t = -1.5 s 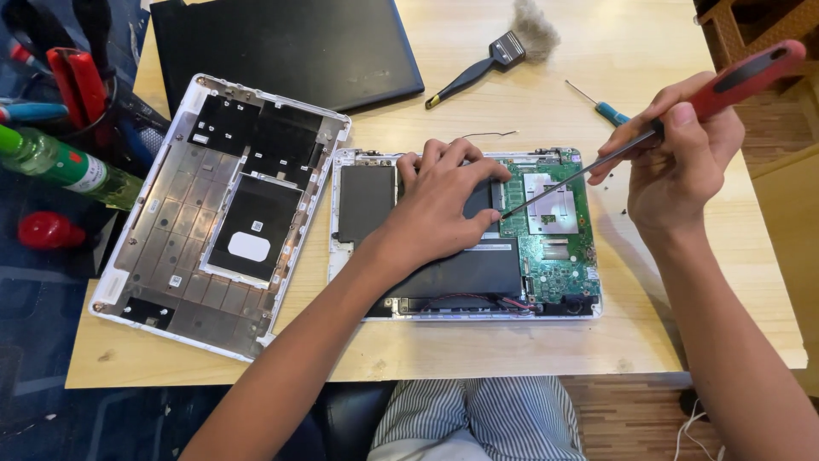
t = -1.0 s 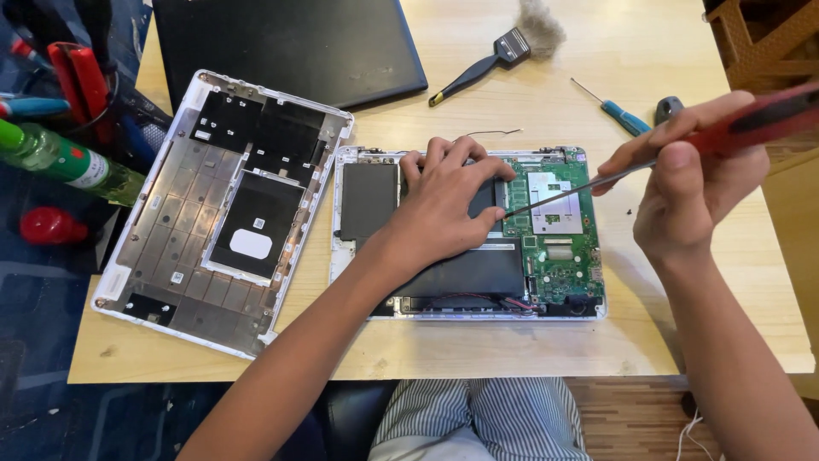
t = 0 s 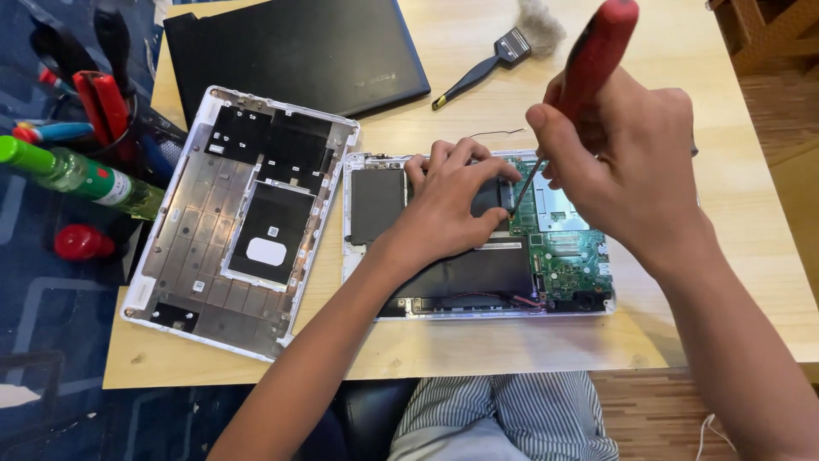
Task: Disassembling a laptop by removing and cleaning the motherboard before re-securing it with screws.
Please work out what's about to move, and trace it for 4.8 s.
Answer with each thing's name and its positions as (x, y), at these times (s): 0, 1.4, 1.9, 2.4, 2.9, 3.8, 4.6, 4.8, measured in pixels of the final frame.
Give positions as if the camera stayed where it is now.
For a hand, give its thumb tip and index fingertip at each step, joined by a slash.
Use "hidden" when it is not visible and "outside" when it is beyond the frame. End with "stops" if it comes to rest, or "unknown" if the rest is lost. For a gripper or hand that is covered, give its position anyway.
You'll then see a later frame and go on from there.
long red-handled screwdriver: (572, 102) (549, 82) (570, 76) (578, 72) (605, 116) (595, 110) (592, 104) (600, 118)
left hand: (504, 214)/(518, 187) (531, 197)/(538, 189) (526, 197)/(543, 187) (530, 196)/(543, 185) (541, 202)/(539, 189) (539, 212)/(529, 195) (533, 194)/(535, 201) (539, 200)/(538, 196)
right hand: (541, 106)/(549, 117) (554, 95)/(525, 60) (549, 104)/(554, 65) (563, 100)/(561, 58) (545, 165)/(606, 131) (535, 168)/(614, 129) (598, 158)/(533, 77) (578, 178)/(564, 130)

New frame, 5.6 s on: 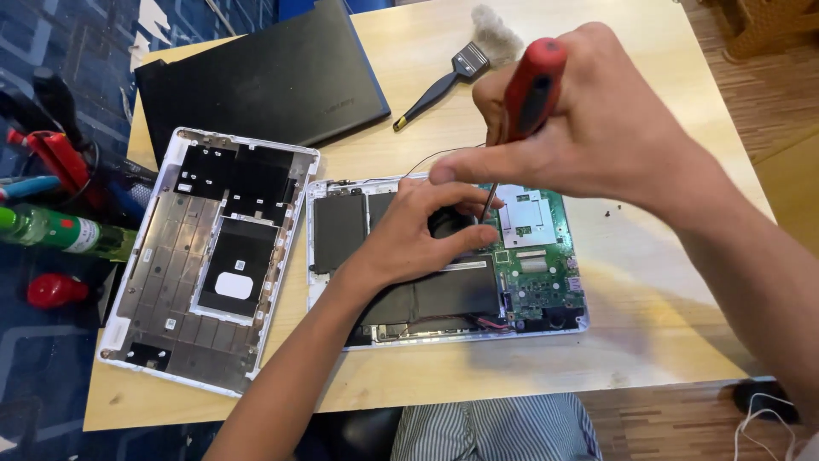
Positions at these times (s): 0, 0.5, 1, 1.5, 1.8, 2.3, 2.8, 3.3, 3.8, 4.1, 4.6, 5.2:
long red-handled screwdriver: (516, 125) (685, 72) (750, 64) (785, 70) (742, 95) (681, 153) (657, 138) (641, 145) (643, 140) (641, 152) (644, 147) (643, 141)
tiny black screw: hidden (593, 188) (593, 188) (593, 188) (593, 188) (492, 180) (480, 193) (469, 195) stops
left hand: (497, 235)/(499, 210) (468, 176)/(470, 174) (474, 189)/(479, 188) (480, 197)/(487, 191) (480, 201)/(485, 197) (487, 213)/(488, 169) (476, 202)/(480, 201) (465, 195)/(470, 200) stops
right hand: (432, 169)/(534, 155) (754, 1)/(753, 49) (750, 5)/(799, 1) (787, 14)/(781, 65) (733, 59)/(749, 96) (726, 97)/(716, 137) (700, 73)/(680, 117) (724, 78)/(663, 134) (708, 66)/(656, 128) (684, 80)/(655, 127) (687, 73)/(651, 128) (658, 82)/(640, 131)

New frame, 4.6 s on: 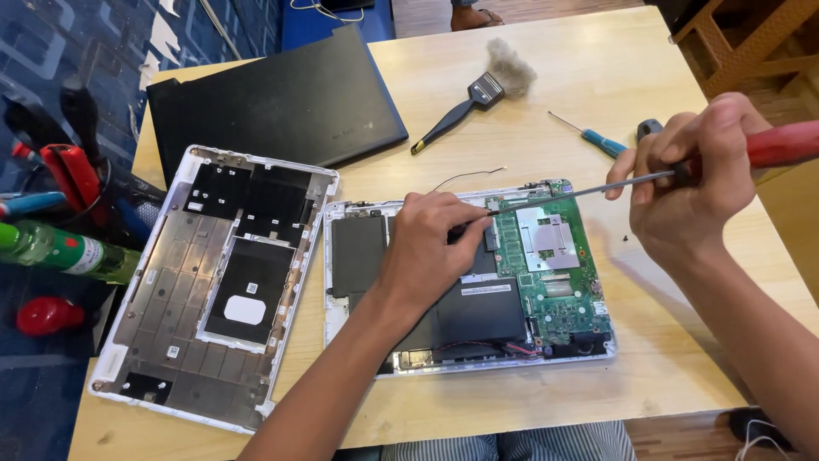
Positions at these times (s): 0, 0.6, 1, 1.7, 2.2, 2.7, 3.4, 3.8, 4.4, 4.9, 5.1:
long red-handled screwdriver: (672, 173) (667, 167) (687, 148) (673, 150) (671, 148) (669, 148) (662, 145) (567, 83) (576, 61) (562, 73) (552, 84)
tiny black screw: (490, 214) (487, 214) (510, 192) (506, 198) (507, 200) (506, 201) (508, 200) (505, 200) hidden hidden hidden
left hand: (488, 223)/(489, 225) (487, 222)/(488, 221) (492, 228)/(478, 184) (491, 235)/(491, 203) (491, 235)/(490, 202) (491, 234)/(489, 201) (490, 234)/(501, 201) (491, 228)/(502, 209) (548, 148)/(547, 150) (530, 156)/(552, 143) (537, 171)/(537, 143)
right hand: (717, 103)/(676, 154) (684, 111)/(663, 157) (700, 94)/(678, 140) (698, 91)/(666, 142) (690, 91)/(669, 141) (682, 96)/(668, 139) (654, 97)/(659, 148) (543, 47)/(563, 93) (490, 51)/(600, 72) (600, 43)/outside (561, 43)/(555, 19)

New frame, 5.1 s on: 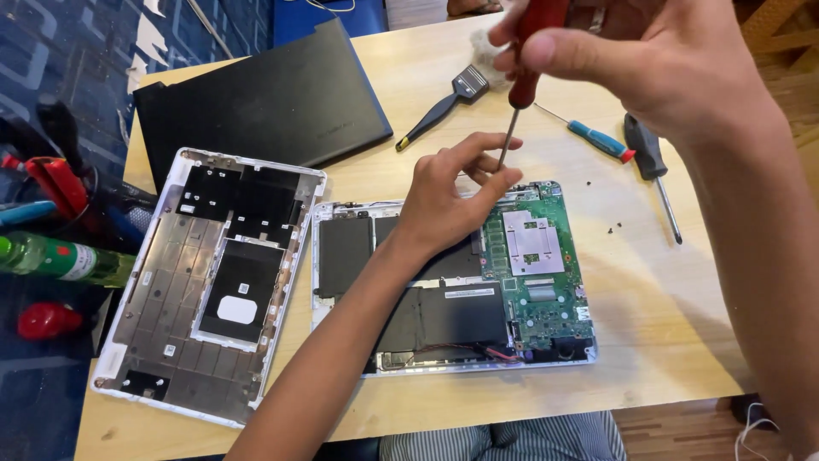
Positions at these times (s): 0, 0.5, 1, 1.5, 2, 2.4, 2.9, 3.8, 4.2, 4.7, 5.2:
long red-handled screwdriver: (522, 92) (509, 105) (538, 102) (539, 92) (515, 103) (528, 83) (666, 30) (755, 102) (751, 99) (681, 110) (680, 121)
tiny black screw: (619, 224) (619, 224) (619, 224) (619, 224) (619, 224) (619, 224) (619, 224) (618, 215) (548, 199) hidden hidden
left hand: (518, 174)/(517, 145) (510, 175)/(499, 179) (508, 174)/(520, 182) (508, 178)/(506, 173) (508, 182)/(512, 180) (500, 165)/(512, 157) (499, 194)/(505, 182) (504, 186)/(515, 187) (549, 239)/(553, 177) (529, 203)/(500, 208) (530, 205)/(498, 208)
right hand: (528, 52)/(523, 26) (555, 36)/(545, 1) (552, 112)/(494, 33) (493, 131)/(514, 65) (484, 146)/(501, 93) (468, 100)/(541, 95) outside/(656, 11) (734, 53)/(765, 84) (781, 23)/(786, 65) (734, 45)/(741, 60) (750, 53)/(684, 126)

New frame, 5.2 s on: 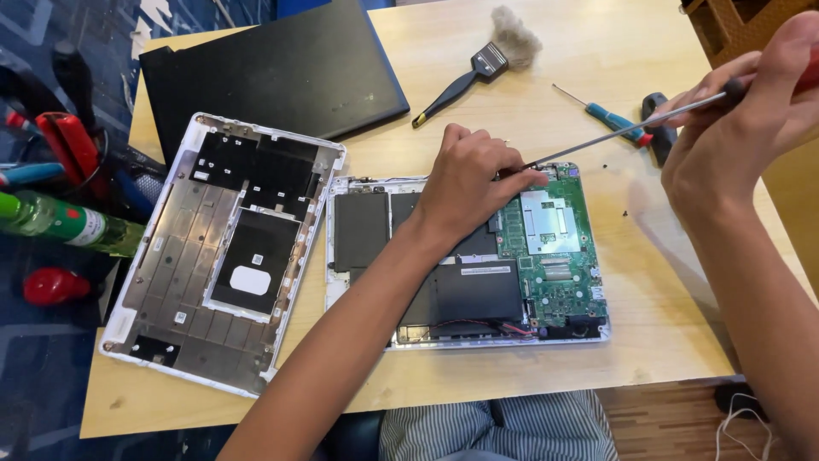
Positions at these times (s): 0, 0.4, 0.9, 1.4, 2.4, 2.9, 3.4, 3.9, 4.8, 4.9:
long red-handled screwdriver: (710, 99) (713, 99) (734, 85) (729, 80) (701, 76) (700, 85) (695, 93) (692, 91) (767, 124) (777, 122)
tiny black screw: hidden hidden (540, 158) (539, 151) (493, 112) (495, 116) (491, 122) (492, 127) (616, 234) (637, 246)
left hand: (550, 183)/(516, 186) (550, 185)/(518, 185) (547, 180)/(539, 162) (522, 148)/(521, 157) (483, 106)/(479, 146) (486, 110)/(484, 149) (482, 112)/(468, 152) (485, 118)/(473, 155) (513, 156)/(505, 172) (527, 173)/(520, 184)
right hand: (792, 28)/(711, 106) (788, 25)/(772, 50) outside (803, 11)/(803, 28) (789, 21)/(725, 63) (778, 46)/(738, 61) (769, 53)/(733, 64) (756, 54)/(732, 57) outside/(802, 81) outside/(804, 85)

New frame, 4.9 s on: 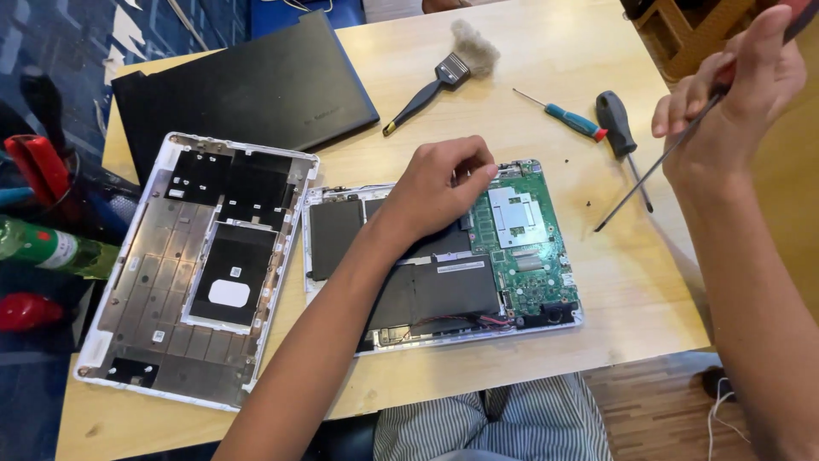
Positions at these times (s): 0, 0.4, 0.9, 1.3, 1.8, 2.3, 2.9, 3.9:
long red-handled screwdriver: (708, 108) (679, 105) (665, 106) (664, 107) (661, 108) (662, 108) (662, 107) (685, 113)
tiny black screw: (596, 230) (555, 225) (550, 229) (549, 229) (553, 227) stops
left hand: (490, 170)/(485, 180) (530, 221)/(541, 209) (535, 222)/(540, 220) (536, 223)/(549, 223) (534, 227)/(549, 228) (537, 223)/(545, 230) (532, 227)/(538, 233) (530, 234)/(526, 235)
right hand: (781, 17)/(729, 73) (733, 28)/(699, 66) (699, 29)/(677, 79) (691, 28)/(675, 80) (682, 32)/(669, 72) (680, 32)/(668, 79) (683, 31)/(668, 79) (722, 41)/(700, 93)

